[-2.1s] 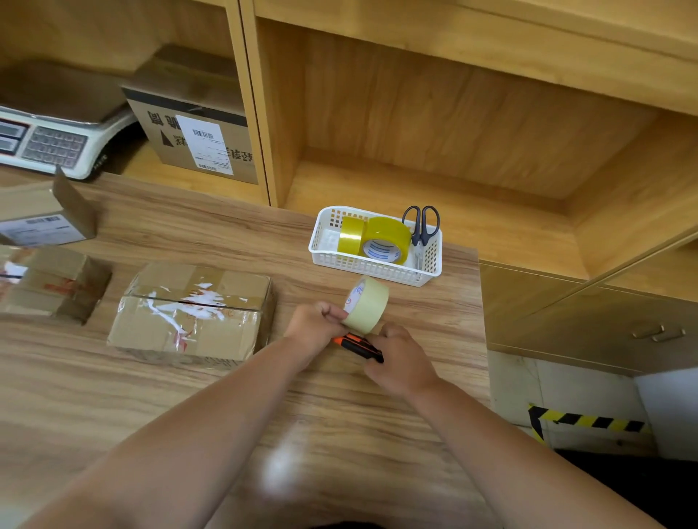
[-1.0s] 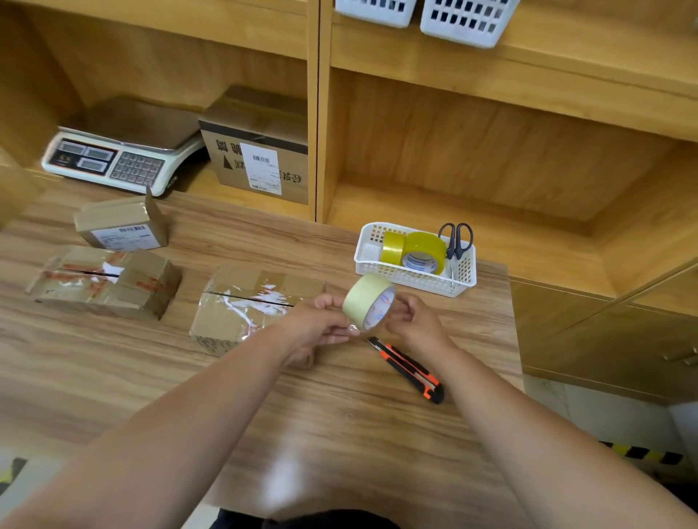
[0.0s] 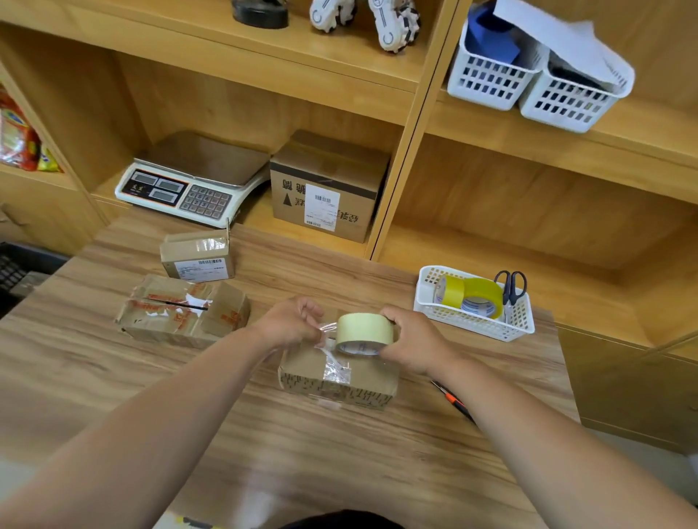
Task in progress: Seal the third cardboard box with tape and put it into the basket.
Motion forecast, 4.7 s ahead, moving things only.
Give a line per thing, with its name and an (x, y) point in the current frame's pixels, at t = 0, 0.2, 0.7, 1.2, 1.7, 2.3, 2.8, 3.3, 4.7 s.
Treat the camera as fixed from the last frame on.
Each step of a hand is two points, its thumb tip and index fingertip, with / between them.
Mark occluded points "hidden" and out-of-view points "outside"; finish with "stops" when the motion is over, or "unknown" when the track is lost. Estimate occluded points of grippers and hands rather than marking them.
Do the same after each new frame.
pale roll of clear tape: (363, 334) (367, 336) (337, 329) (322, 326) (319, 328) (314, 327) (316, 328) (317, 327) (414, 351)
left hand: (319, 344)/(321, 320) (290, 334)/(295, 313) (272, 328)/(275, 315) (266, 321)/(269, 320) (265, 329)/(269, 326) (277, 337)/(283, 333) (276, 331)/(270, 315) (300, 308)/(297, 287) (305, 309)/(301, 289)
right hand: (380, 351)/(375, 335) (368, 348)/(370, 328) (326, 337)/(324, 314) (308, 333)/(315, 318) (302, 332)/(306, 314) (303, 335)/(301, 315) (304, 335)/(303, 313) (305, 334)/(300, 306) (420, 353)/(421, 335)

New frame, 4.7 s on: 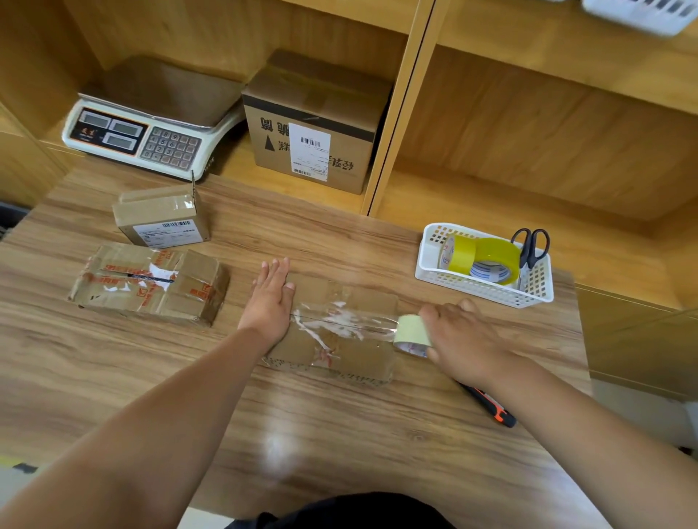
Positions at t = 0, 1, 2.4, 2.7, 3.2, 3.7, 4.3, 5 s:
pale roll of clear tape: (413, 334) (402, 344) (451, 305) (442, 287) (355, 302) (370, 299) (426, 311) (409, 323)
cardboard box with shipping label and torn white patches: (333, 329) (333, 329) (359, 328) (381, 330) (351, 338) (343, 328) stops
left hand: (287, 282)/(283, 257) (298, 284)/(282, 254) (416, 363)/(432, 261) (413, 355)/(395, 237) (353, 342)/(316, 253) (324, 349)/(322, 272) (328, 350)/(327, 277) (331, 354)/(330, 277)
right hand: (419, 337)/(422, 315) (431, 364)/(418, 351) (450, 313)/(456, 288) (430, 283)/(453, 258) (353, 307)/(358, 278) (353, 315)/(352, 273) (412, 317)/(414, 286) (397, 325)/(409, 298)

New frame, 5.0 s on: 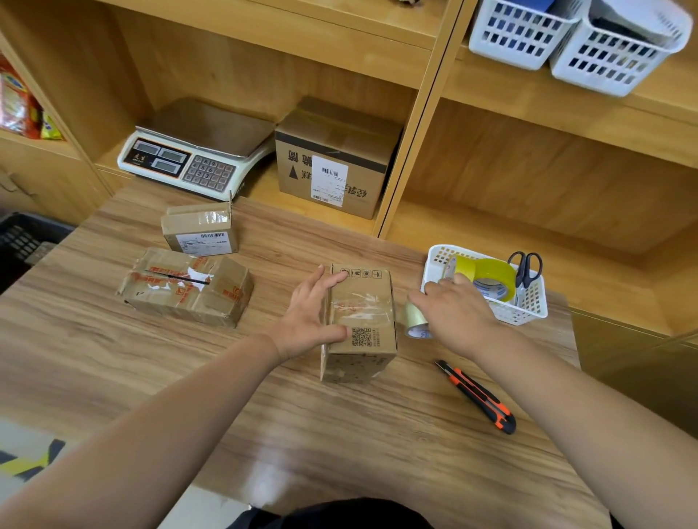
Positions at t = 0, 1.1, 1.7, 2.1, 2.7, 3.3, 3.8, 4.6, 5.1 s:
pale roll of clear tape: (417, 320) (339, 305) (332, 322) (335, 346) (371, 353) (424, 370) (446, 378) (451, 390) (463, 376)
cardboard box with shipping label and torn white patches: (359, 322) (306, 324) (317, 350) (341, 380) (351, 375) (355, 374) stops
left hand: (352, 337)/(351, 274) (288, 361)/(294, 257) (294, 339)/(297, 268) (306, 372)/(325, 312) (310, 376)/(330, 316) (320, 375)/(342, 316) stops
right hand: (406, 321)/(416, 299) (343, 314)/(335, 279) (333, 341)/(347, 314) (333, 355)/(351, 333) (356, 369)/(371, 350) (407, 380)/(425, 360) (433, 399)/(442, 363) (460, 384)/(454, 372) (468, 360)/(487, 376)

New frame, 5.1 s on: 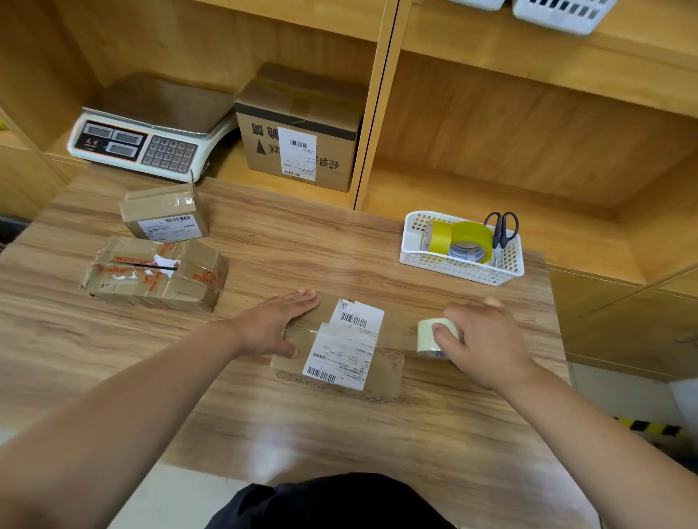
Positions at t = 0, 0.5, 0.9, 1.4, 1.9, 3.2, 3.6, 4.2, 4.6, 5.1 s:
pale roll of clear tape: (436, 337) (434, 347) (427, 354) (415, 358) (418, 359) (289, 273) (296, 275) (336, 292) (333, 296) (308, 286)
cardboard box with shipping label and torn white patches: (339, 345) (339, 345) (340, 346) (340, 346) (342, 345) (283, 321) (277, 321) (283, 316) (281, 315) (266, 320)
left hand: (298, 353)/(317, 293) (297, 354)/(317, 294) (297, 354)/(317, 294) (297, 354)/(317, 294) (310, 360)/(318, 289) (284, 328)/(292, 243) (267, 329)/(284, 252) (274, 328)/(291, 254) (272, 322)/(287, 254) (272, 326)/(280, 242)
right hand: (440, 320)/(459, 335) (432, 336)/(451, 345) (431, 346)/(435, 345) (415, 341)/(420, 346) (419, 346)/(430, 360) (274, 292)/(274, 235) (309, 284)/(297, 258) (340, 288)/(340, 265) (330, 295)/(332, 269) (305, 295)/(301, 260)

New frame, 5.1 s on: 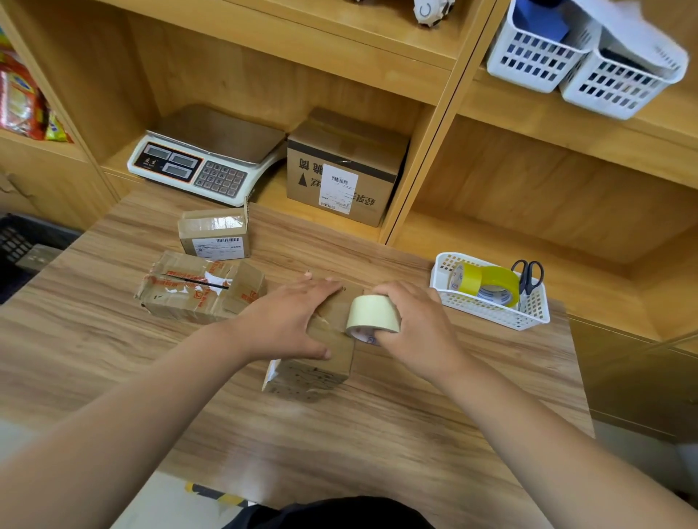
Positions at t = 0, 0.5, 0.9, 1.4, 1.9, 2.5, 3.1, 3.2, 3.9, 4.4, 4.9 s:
pale roll of clear tape: (373, 317) (352, 313) (400, 326) (396, 335) (383, 344) (374, 368) (357, 370) (357, 371) (363, 381) stops
orange and black utility knife: (486, 399) (486, 399) (486, 399) (486, 399) (486, 399) (486, 399) (486, 399) (486, 399) (486, 399) (468, 387) (427, 328)
cardboard box with shipping label and torn white patches: (314, 346) (297, 340) (302, 335) (302, 336) (306, 337) (323, 311) stops
left hand: (335, 353)/(344, 274) (309, 351)/(322, 270) (303, 347)/(320, 273) (304, 348)/(321, 274) (330, 353)/(328, 270) (314, 330)/(344, 275) (326, 355)/(328, 351) (329, 354)/(331, 356) (349, 353)/(347, 353) (350, 351)/(348, 356) (351, 351)/(351, 356)
right hand: (370, 326)/(367, 293) (365, 328)/(354, 289) (395, 341)/(393, 307) (384, 341)/(383, 303) (374, 353)/(379, 329) (356, 396)/(375, 368) (336, 386)/(359, 370) (337, 389)/(359, 370) (429, 372)/(430, 370) (480, 396)/(481, 382) (434, 345)/(423, 325)

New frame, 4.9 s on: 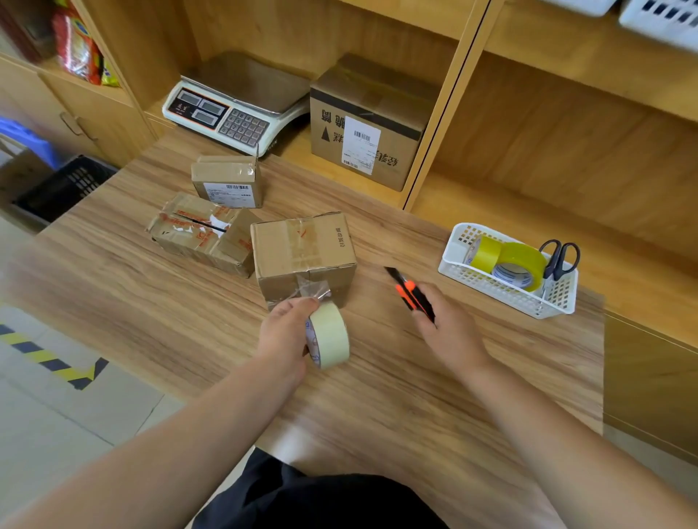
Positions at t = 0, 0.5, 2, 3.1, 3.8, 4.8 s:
pale roll of clear tape: (326, 334) (327, 334) (313, 352) (396, 371) (428, 382) (493, 329)
orange and black utility knife: (413, 296) (339, 277) (339, 281) (413, 321) (465, 346) (521, 363)
left hand: (317, 302)/(313, 307) (312, 299)/(309, 309) (310, 316)/(305, 323) (409, 328)/(405, 339) (469, 347)/(444, 341) (435, 314)/(441, 317)
right hand: (412, 312)/(406, 290) (350, 268)/(323, 259) (357, 268)/(324, 255) (420, 338)/(423, 320) (467, 368)/(460, 355) (512, 358)/(513, 346)

